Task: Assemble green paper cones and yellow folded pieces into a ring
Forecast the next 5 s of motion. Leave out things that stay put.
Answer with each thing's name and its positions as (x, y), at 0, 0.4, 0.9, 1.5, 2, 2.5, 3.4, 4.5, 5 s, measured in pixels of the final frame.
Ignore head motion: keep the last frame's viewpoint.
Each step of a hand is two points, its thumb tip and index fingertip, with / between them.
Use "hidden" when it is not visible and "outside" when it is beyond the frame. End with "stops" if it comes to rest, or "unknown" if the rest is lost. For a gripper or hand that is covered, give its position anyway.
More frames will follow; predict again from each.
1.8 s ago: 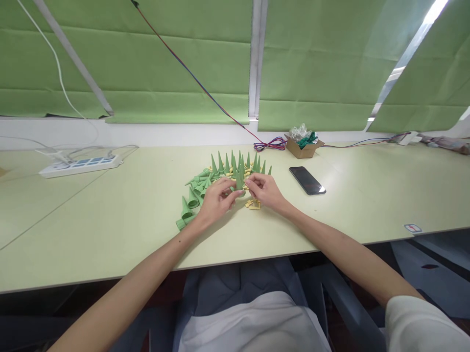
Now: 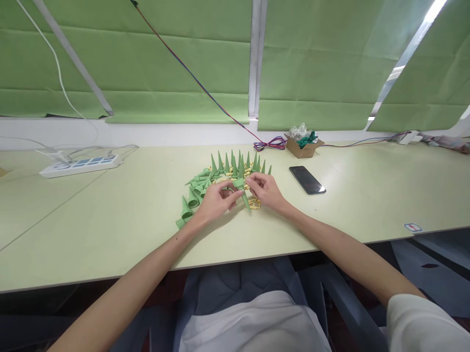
left hand: (245, 192)/(237, 196) (243, 193)/(239, 186) (245, 191)/(237, 185) (240, 180)/(244, 191) (245, 188)/(239, 198) (244, 193)/(236, 198) (237, 176)/(241, 194) (248, 194)/(237, 199) (245, 194)/(240, 189)

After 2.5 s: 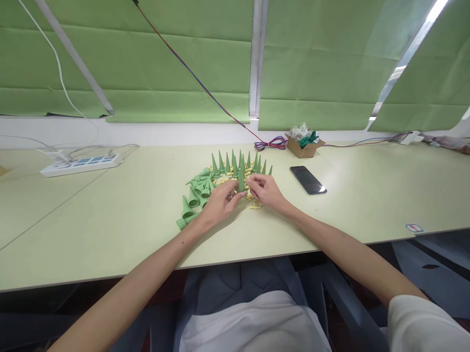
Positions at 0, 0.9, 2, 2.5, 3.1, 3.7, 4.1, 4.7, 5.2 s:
left hand: (244, 192)/(236, 197) (238, 176)/(241, 194) (249, 194)/(238, 199) (245, 194)/(241, 188) (244, 192)/(242, 185) (238, 177)/(237, 187) (240, 181)/(240, 190) (247, 189)/(244, 193) (248, 194)/(238, 197)

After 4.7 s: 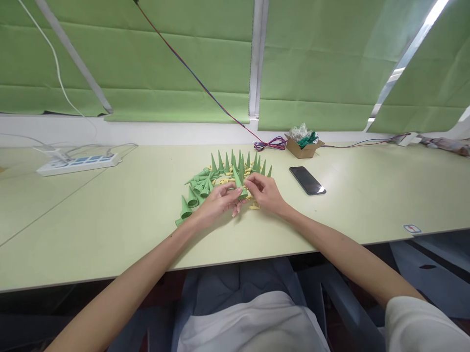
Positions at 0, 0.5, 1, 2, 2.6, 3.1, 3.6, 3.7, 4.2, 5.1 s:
left hand: (246, 189)/(244, 193) (247, 195)/(237, 197) (243, 193)/(242, 187) (242, 184)/(243, 194) (248, 191)/(241, 198) (244, 195)/(235, 201) (244, 190)/(239, 188) (244, 187)/(236, 188) (239, 177)/(236, 192) (246, 191)/(241, 197)

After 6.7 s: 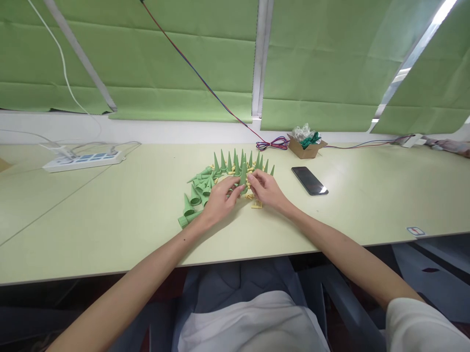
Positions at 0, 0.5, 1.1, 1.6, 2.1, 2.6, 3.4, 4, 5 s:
left hand: (244, 186)/(246, 186) (246, 188)/(237, 198) (249, 189)/(238, 196) (249, 189)/(240, 196) (252, 190)/(240, 199) (250, 188)/(243, 194) stops
right hand: (247, 175)/(253, 186) (246, 179)/(256, 192) (247, 181)/(257, 192) (247, 181)/(256, 192) (247, 180)/(256, 193) (247, 182)/(257, 193) (236, 197)/(254, 199) stops

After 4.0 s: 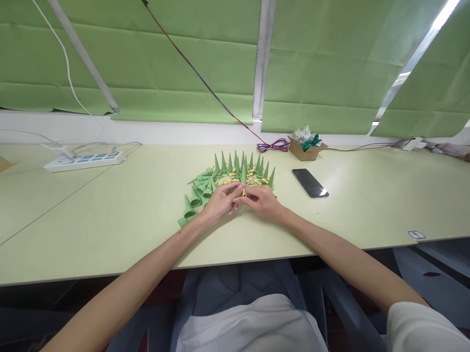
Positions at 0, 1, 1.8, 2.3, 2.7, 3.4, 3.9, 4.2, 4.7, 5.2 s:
green paper cone with yellow attachment: (244, 184) (243, 184) (243, 185) (243, 188) (239, 189) (236, 189) (235, 195) (237, 194) hidden hidden
left hand: (248, 186)/(245, 197) (246, 184)/(244, 196) (247, 183)/(244, 194) (248, 194)/(238, 199) (243, 192)/(237, 196) (243, 189)/(235, 193) (238, 182)/(232, 189) (244, 193)/(242, 197) (248, 196)/(245, 198) (250, 196)/(243, 197)
right hand: (235, 199)/(253, 203) (236, 197)/(255, 201) (236, 199)/(255, 201) (250, 184)/(255, 190) (250, 194)/(246, 194) (250, 197)/(244, 196) (250, 186)/(243, 188) (249, 182)/(245, 184) (246, 187)/(243, 189) (242, 189)/(243, 187)

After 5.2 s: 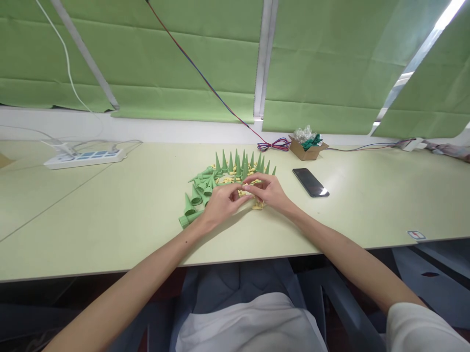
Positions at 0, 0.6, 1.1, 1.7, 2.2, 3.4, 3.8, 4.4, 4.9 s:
green paper cone with yellow attachment: hidden hidden hidden (236, 194) (236, 190) (232, 185) (232, 185) (235, 186) (236, 187)
left hand: (251, 195)/(244, 196) (245, 191)/(247, 193) (245, 188)/(246, 194) (239, 182)/(238, 181) (244, 191)/(241, 192) (238, 179)/(236, 181) (240, 179)/(236, 185) (245, 184)/(242, 188) (247, 184)/(243, 190)
right hand: (243, 187)/(244, 186) (243, 187)/(245, 185) (248, 179)/(248, 186) (253, 174)/(252, 183) (252, 175)/(252, 183) (249, 178)/(249, 185) (247, 182)/(247, 188) stops

